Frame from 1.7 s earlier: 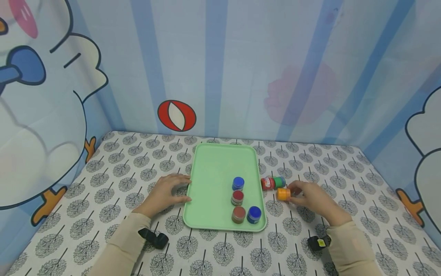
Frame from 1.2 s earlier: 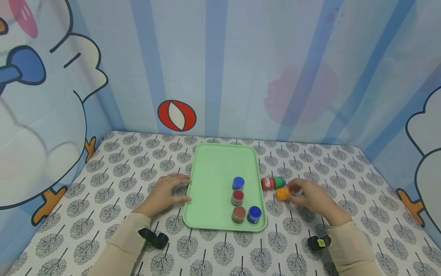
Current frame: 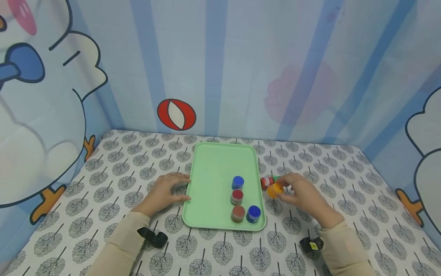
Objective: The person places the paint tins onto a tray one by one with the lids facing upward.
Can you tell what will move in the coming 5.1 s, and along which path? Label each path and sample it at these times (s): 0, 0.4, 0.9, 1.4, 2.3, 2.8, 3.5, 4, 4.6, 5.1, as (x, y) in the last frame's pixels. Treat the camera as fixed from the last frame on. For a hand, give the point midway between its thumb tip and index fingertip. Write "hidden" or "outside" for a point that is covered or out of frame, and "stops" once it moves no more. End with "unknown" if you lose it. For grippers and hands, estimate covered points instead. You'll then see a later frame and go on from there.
orange paint tin: (274, 190) (268, 191) (258, 192) (254, 195) stops
right hand: (272, 185) (265, 185) (256, 186) (251, 190) (250, 192) (251, 191) (255, 186) (260, 183) (263, 180) (265, 179)

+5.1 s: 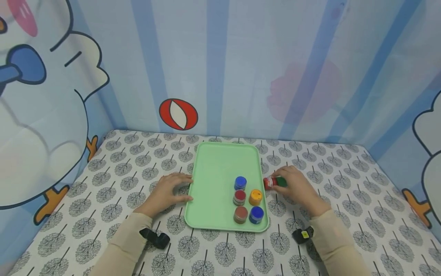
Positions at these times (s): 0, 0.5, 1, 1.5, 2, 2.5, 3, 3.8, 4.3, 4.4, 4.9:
bright red paint tin: (270, 183) (270, 183) (270, 182) (269, 182) (269, 179) (265, 178) (261, 179) (257, 183) stops
right hand: (267, 179) (268, 179) (268, 180) (267, 178) (265, 176) (260, 175) (255, 177) stops

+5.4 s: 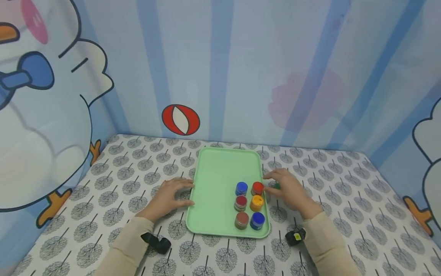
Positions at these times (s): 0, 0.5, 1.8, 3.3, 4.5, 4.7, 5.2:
green paint tin: (278, 186) (278, 186) (281, 188) (279, 185) (265, 175) (263, 176) (259, 176)
right hand: (260, 180) (268, 178) (277, 183) (275, 179) (261, 171) (258, 171) (254, 171)

